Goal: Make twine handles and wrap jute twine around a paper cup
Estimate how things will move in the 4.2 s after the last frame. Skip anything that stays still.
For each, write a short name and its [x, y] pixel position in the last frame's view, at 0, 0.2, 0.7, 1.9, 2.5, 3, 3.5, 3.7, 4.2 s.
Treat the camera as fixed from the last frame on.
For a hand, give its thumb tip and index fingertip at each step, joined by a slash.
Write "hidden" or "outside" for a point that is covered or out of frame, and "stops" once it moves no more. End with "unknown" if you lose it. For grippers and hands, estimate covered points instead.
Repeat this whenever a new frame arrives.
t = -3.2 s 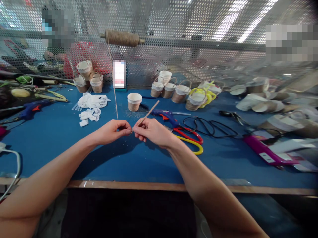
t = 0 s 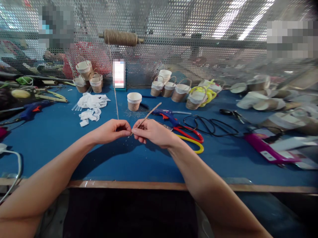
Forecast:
twine-wrapped handle stick: [146, 118] [147, 117] [146, 117] [142, 117] [140, 115] [138, 115] [121, 103] [124, 101] [113, 99]
blue hot glue gun: [167, 115] [167, 115] [167, 115] [167, 115] [167, 115] [167, 115] [167, 115] [167, 115] [168, 106]
jute twine strand: [116, 100] [116, 99] [117, 98] [117, 101] [117, 100] [119, 102] [118, 93] [117, 93] [116, 91]
left hand: [131, 133]/[129, 135] [130, 130]/[130, 132] [131, 129]/[130, 129] [132, 135]/[126, 138] [133, 135]/[127, 138] [134, 138]/[129, 137] [127, 119]/[122, 121] [126, 119]/[123, 118] [124, 116]/[121, 115]
right hand: [131, 130]/[134, 134] [132, 130]/[133, 133] [131, 132]/[134, 134] [129, 132]/[132, 135] [130, 127]/[132, 130] [129, 124]/[133, 128] [156, 103]/[158, 108] [165, 109]/[169, 112] [166, 113]/[166, 112]

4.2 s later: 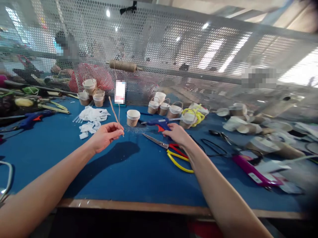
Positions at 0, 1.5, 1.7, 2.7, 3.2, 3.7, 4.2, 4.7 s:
blue hot glue gun: [163, 125] [150, 137] [149, 137] [149, 138] [150, 138] [150, 137] [160, 127] [166, 122]
right hand: [161, 131]/[162, 130] [143, 145]/[146, 152] [142, 145]/[145, 152] [142, 146]/[146, 153] [143, 145]/[146, 153] [142, 145]/[146, 153] [154, 134]/[158, 139] [163, 122]/[164, 127]

